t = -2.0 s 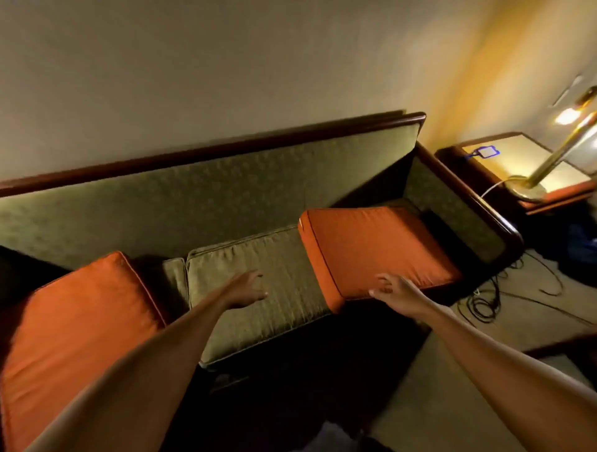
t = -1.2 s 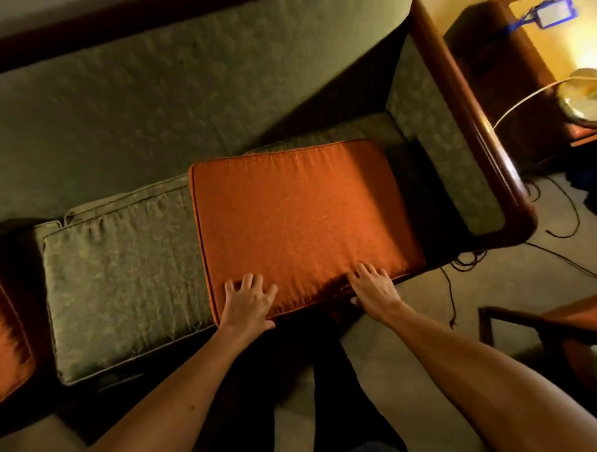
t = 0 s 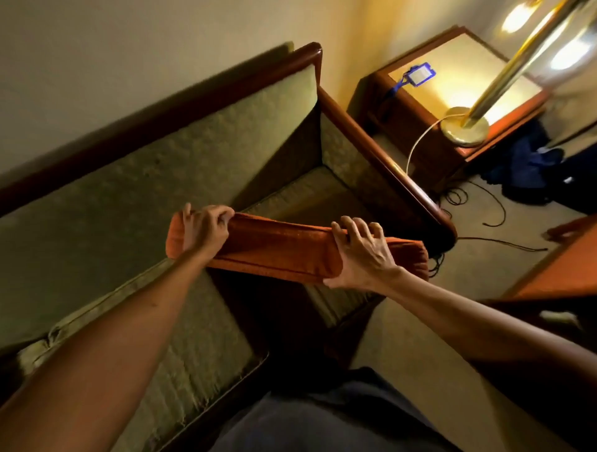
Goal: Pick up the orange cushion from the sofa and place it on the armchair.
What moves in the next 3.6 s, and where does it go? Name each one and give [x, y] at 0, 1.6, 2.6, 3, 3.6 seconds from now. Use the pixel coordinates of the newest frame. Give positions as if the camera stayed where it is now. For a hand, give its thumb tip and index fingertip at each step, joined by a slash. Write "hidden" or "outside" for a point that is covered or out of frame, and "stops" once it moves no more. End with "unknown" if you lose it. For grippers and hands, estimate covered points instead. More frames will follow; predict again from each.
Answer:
orange cushion: [294, 252] outside outside outside outside
green patterned backrest cushion: hidden [570, 326] [570, 326] [570, 326] [556, 345]
left hand: [231, 215]/[231, 214] outside outside outside outside
right hand: [324, 284]/[336, 224] outside outside outside outside

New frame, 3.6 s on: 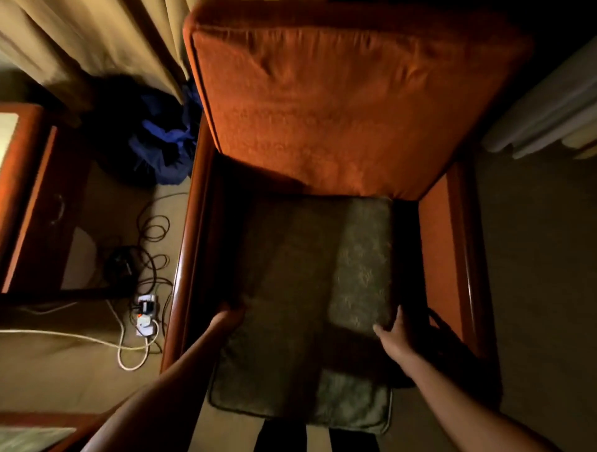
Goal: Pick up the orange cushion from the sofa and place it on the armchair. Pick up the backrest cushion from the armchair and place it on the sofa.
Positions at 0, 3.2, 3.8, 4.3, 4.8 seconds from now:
green patterned backrest cushion: [308, 312] outside outside outside outside
right hand: [373, 325]/[397, 308] outside outside outside outside

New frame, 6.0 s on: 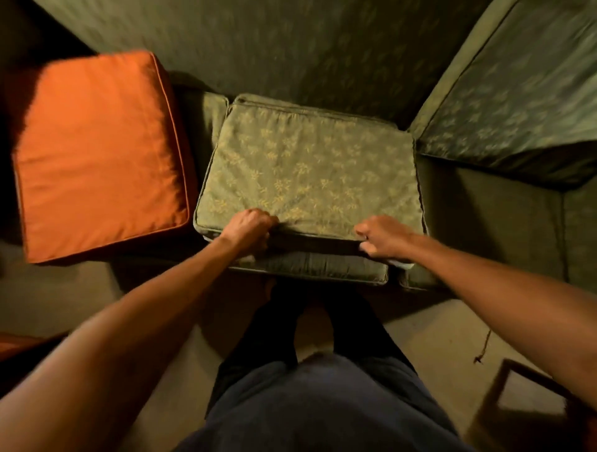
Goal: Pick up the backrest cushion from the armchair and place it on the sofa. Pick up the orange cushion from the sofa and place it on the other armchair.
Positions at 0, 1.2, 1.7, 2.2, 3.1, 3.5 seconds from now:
orange cushion: [101, 157] [101, 157] [101, 157] [101, 157] [101, 157] [55, 164]
green patterned backrest cushion: [312, 177] [359, 28] [358, 12] [295, 12] hidden hidden
left hand: [265, 233]/[271, 223] outside [274, 30]/outside [40, 197]/[17, 168] outside [30, 249]/[34, 261]
right hand: [362, 246]/[366, 244] outside [391, 30]/outside [123, 130]/[105, 93] [3, 275]/outside [88, 239]/[96, 235]

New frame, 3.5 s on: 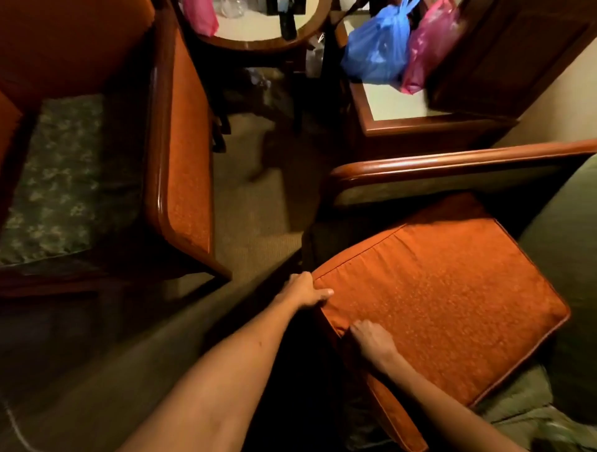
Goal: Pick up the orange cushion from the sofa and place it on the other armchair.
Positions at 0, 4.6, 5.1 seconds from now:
orange cushion: [443, 312] outside [76, 43]
left hand: [332, 294]/[312, 285] outside outside

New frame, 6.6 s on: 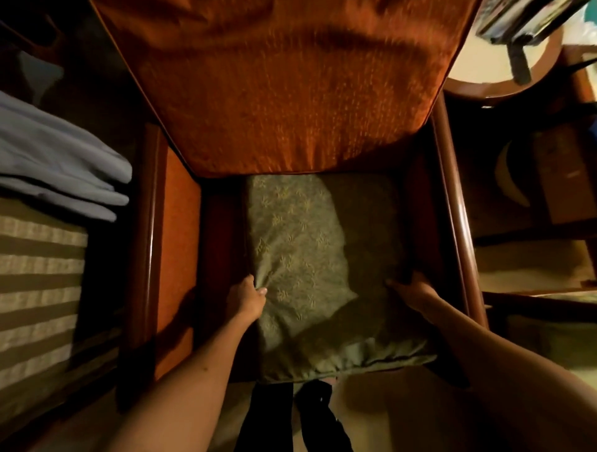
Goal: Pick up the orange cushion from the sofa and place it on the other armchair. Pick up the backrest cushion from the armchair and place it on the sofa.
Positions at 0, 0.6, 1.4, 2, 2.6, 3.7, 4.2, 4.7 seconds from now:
green patterned backrest cushion: [334, 275] [348, 315] [329, 348] [299, 325] [299, 357] outside outside outside
left hand: [263, 287]/[247, 274] [221, 283]/[216, 300] [301, 356]/[296, 364] [343, 347]/[360, 329] [366, 347]/[407, 322] unknown
right hand: [385, 284]/[402, 272] [459, 307]/[468, 292] outside [399, 421]/[416, 414] [381, 444]/[390, 405] outside outside outside

